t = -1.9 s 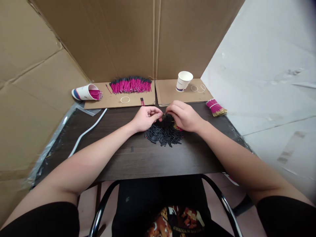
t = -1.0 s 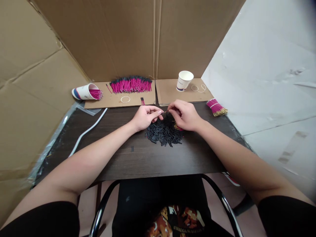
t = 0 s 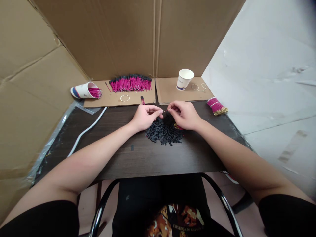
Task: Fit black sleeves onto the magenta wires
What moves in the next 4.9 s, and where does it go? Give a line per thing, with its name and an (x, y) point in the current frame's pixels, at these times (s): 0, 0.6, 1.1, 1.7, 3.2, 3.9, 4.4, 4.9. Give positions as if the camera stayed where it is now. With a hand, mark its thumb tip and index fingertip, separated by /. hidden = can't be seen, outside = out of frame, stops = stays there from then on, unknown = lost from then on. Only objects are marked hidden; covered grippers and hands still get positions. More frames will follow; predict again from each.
magenta wire with brass tip: (166, 111) (166, 111) (166, 110) (166, 111) (160, 100) (143, 101) stops
small black sleeve: (164, 111) (164, 111) (164, 111) (164, 112) (161, 94) (142, 98) stops
left hand: (164, 112)/(164, 113) (165, 111)/(163, 114) (165, 111)/(164, 113) (165, 111)/(163, 114) (158, 108)/(156, 110) (142, 107)/(139, 110) (146, 110)/(144, 111) (153, 118)/(155, 119)
right hand: (169, 110)/(169, 113) (170, 110)/(169, 113) (168, 111)/(169, 113) (168, 111)/(169, 113) (167, 110)/(166, 109) (171, 111)/(172, 114) (171, 115)/(172, 117) (183, 123)/(183, 124)

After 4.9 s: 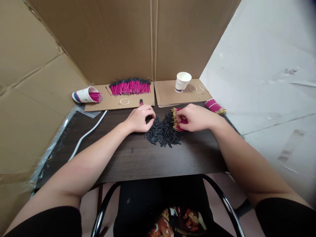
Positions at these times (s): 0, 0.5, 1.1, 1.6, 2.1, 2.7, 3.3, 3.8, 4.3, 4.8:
magenta wire with brass tip: hidden hidden hidden hidden hidden (171, 107) (165, 113) stops
small black sleeve: hidden hidden (158, 120) (162, 114) stops
left hand: (153, 121)/(154, 121) (155, 124)/(155, 125) (158, 122)/(157, 123) (162, 116)/(163, 115) (163, 117)/(164, 116) (162, 116)/(164, 115) (162, 114)/(163, 113) (162, 116)/(164, 114) stops
right hand: (182, 125)/(182, 125) (182, 125)/(183, 127) (182, 125)/(185, 126) (180, 124)/(182, 126) (180, 124)/(183, 126) (173, 112)/(173, 113) (169, 113)/(167, 115) stops

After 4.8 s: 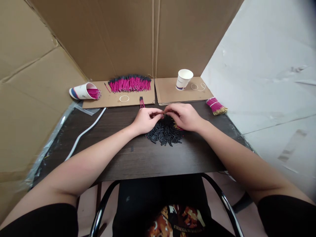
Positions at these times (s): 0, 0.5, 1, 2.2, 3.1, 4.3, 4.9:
magenta wire with brass tip: (165, 113) (165, 113) (164, 113) (164, 113) (165, 113) (166, 109) (149, 98)
small black sleeve: (163, 113) (163, 113) (163, 113) (163, 114) (164, 113) (170, 104) (150, 92)
left hand: (163, 116)/(166, 114) (163, 116)/(166, 115) (163, 116)/(166, 114) (162, 116)/(166, 115) (163, 115)/(165, 114) (166, 118)/(164, 118) (150, 104)/(149, 107)
right hand: (168, 113)/(165, 114) (168, 113)/(164, 115) (168, 113)/(165, 114) (168, 113)/(164, 115) (168, 114)/(166, 116) (164, 114)/(164, 112) (170, 110)/(170, 107)

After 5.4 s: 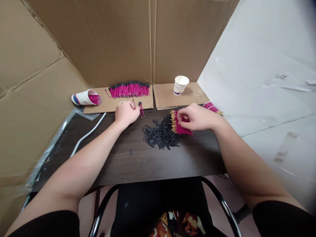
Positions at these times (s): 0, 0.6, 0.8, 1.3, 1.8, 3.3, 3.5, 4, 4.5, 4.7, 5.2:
magenta wire with brass tip: hidden hidden hidden hidden (170, 114) (161, 118) (161, 115) (163, 113) (163, 114) stops
left hand: (137, 109)/(134, 113) (138, 109)/(135, 113) (138, 109)/(136, 113) (147, 114)/(147, 114) (155, 122)/(156, 123) (154, 120)/(153, 123) (155, 117)/(156, 119) (158, 116)/(160, 114) stops
right hand: (183, 123)/(183, 124) (181, 127)/(182, 130) (181, 127)/(182, 130) (181, 128)/(182, 130) (173, 118)/(173, 119) (164, 118)/(165, 120) (165, 116)/(166, 118) stops

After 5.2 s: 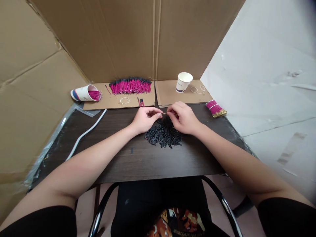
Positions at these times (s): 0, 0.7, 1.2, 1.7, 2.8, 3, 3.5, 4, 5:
magenta wire with brass tip: (165, 114) (165, 115) (166, 115) (166, 115) (165, 115) (165, 115) (169, 108) (166, 113) (165, 114)
small black sleeve: (162, 114) (163, 115) (164, 115) (164, 115) (163, 115) (163, 115) (164, 108) stops
left hand: (162, 115)/(163, 114) (163, 116)/(164, 115) (163, 116)/(164, 115) (163, 117)/(165, 115) (163, 116)/(164, 114) (163, 116)/(164, 115) (162, 116)/(164, 112) (166, 119)/(166, 119) (164, 120)/(162, 122)

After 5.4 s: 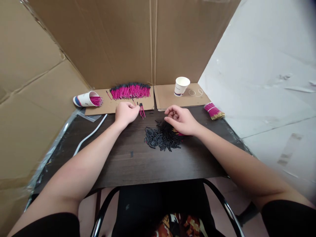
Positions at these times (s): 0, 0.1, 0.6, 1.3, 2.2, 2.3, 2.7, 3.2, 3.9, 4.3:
magenta wire with brass tip: (135, 104) (136, 105) (139, 108) (140, 109) (140, 109) (140, 109) hidden hidden hidden hidden
small black sleeve: (133, 99) (134, 100) (137, 104) (138, 104) (138, 106) (138, 106) hidden hidden hidden hidden
magenta wire with brass tip: hidden hidden hidden hidden hidden hidden hidden hidden (174, 113) (165, 118)
left hand: (138, 108)/(136, 112) (139, 110)/(136, 113) (140, 111)/(137, 114) (141, 113)/(138, 116) (142, 113)/(141, 115) (142, 113)/(141, 115) (149, 115)/(148, 116) (157, 122)/(158, 124) (160, 120)/(160, 121) (161, 119)/(163, 116)
right hand: (165, 119)/(166, 116) (165, 121)/(166, 118) (165, 124)/(166, 122) (165, 124)/(165, 123) (179, 122)/(180, 124) (182, 123)/(183, 124) (184, 124)/(183, 125) (182, 123)/(182, 126) (177, 120)/(178, 121) (170, 119)/(167, 119)

